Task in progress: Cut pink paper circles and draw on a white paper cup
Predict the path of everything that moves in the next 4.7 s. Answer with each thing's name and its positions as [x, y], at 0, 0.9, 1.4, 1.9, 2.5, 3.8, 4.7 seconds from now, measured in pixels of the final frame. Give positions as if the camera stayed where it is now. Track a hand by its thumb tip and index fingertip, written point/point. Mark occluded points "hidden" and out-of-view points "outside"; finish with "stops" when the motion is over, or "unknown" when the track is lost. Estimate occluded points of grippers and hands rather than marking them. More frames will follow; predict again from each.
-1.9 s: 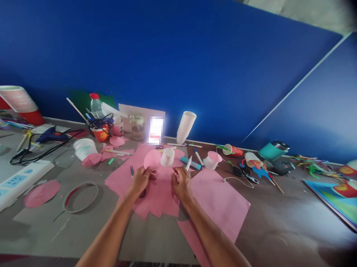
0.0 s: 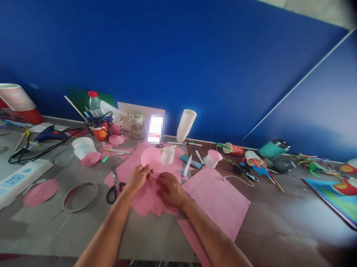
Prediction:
pink paper circle: [151, 157] [162, 172] [162, 169] [162, 174] [158, 169] hidden hidden
left hand: [152, 164]/[152, 173] [166, 177]/[163, 179] [165, 176]/[160, 185] [166, 176]/[162, 183] [157, 170]/[153, 176] [145, 164]/[145, 158] [150, 164]/[149, 158]
right hand: [158, 189]/[156, 182] [168, 171]/[167, 174] [167, 175]/[166, 174] [169, 174]/[171, 180] [175, 168]/[173, 173] [172, 155]/[172, 154] [173, 148]/[169, 148]

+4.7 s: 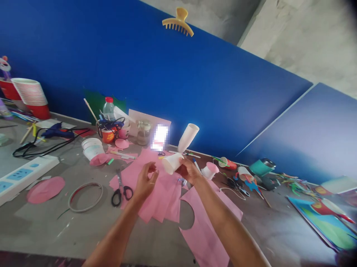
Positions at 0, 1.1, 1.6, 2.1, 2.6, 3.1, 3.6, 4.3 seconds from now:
white paper cup: [172, 163] [170, 170] [169, 170] [169, 158] [138, 159] [165, 164] stops
left hand: [157, 169]/[156, 164] [167, 181]/[163, 165] [166, 180]/[161, 165] [161, 180]/[163, 172] [162, 184]/[166, 180] [158, 179]/[161, 179] stops
right hand: [178, 156]/[173, 157] [176, 176]/[178, 158] [170, 177]/[173, 160] [166, 162]/[169, 153] [139, 163]/[142, 153] [164, 169]/[168, 160] [184, 155]/[182, 151] [165, 168]/[165, 156]

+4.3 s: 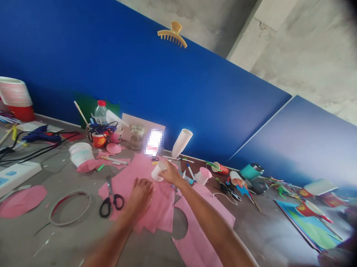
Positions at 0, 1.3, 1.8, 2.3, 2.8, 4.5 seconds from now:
white paper cup: [158, 172] [120, 166] [96, 168] [92, 165] stops
white paper cup: hidden hidden hidden hidden [185, 137] [146, 178]
right hand: [158, 174]/[159, 162] [116, 167]/[121, 155] [90, 174]/[102, 154] [124, 165]/[123, 156] [169, 143]/[166, 142] [165, 181]/[165, 179]

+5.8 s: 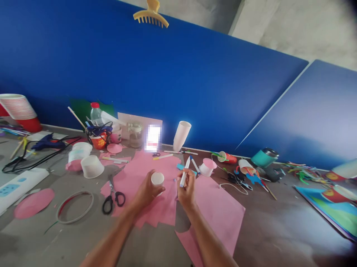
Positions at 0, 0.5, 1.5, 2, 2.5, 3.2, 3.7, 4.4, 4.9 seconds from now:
white marker with blue end: [185, 173] [182, 186] [179, 188] [179, 188] [179, 187] [183, 184] [181, 184] stops
left hand: [163, 186]/[156, 171] [164, 185]/[160, 173] [166, 187]/[163, 176] stops
right hand: [180, 178]/[181, 172] [179, 186]/[173, 184] [177, 184]/[169, 183] [176, 183]/[170, 184] [177, 184]/[169, 181] [182, 180]/[174, 179] [181, 179]/[173, 180] [178, 180]/[172, 179] [177, 180]/[171, 180]

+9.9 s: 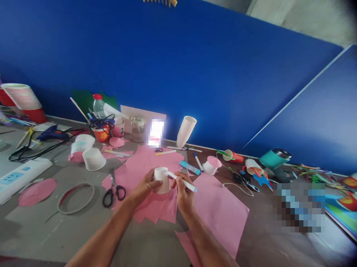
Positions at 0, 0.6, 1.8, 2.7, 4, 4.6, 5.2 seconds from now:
right hand: [179, 177]/[173, 177] [180, 176]/[175, 176] [172, 182]/[167, 180] [178, 178]/[172, 178] [178, 179]/[172, 178] [184, 176]/[179, 170] [169, 181]/[171, 170]

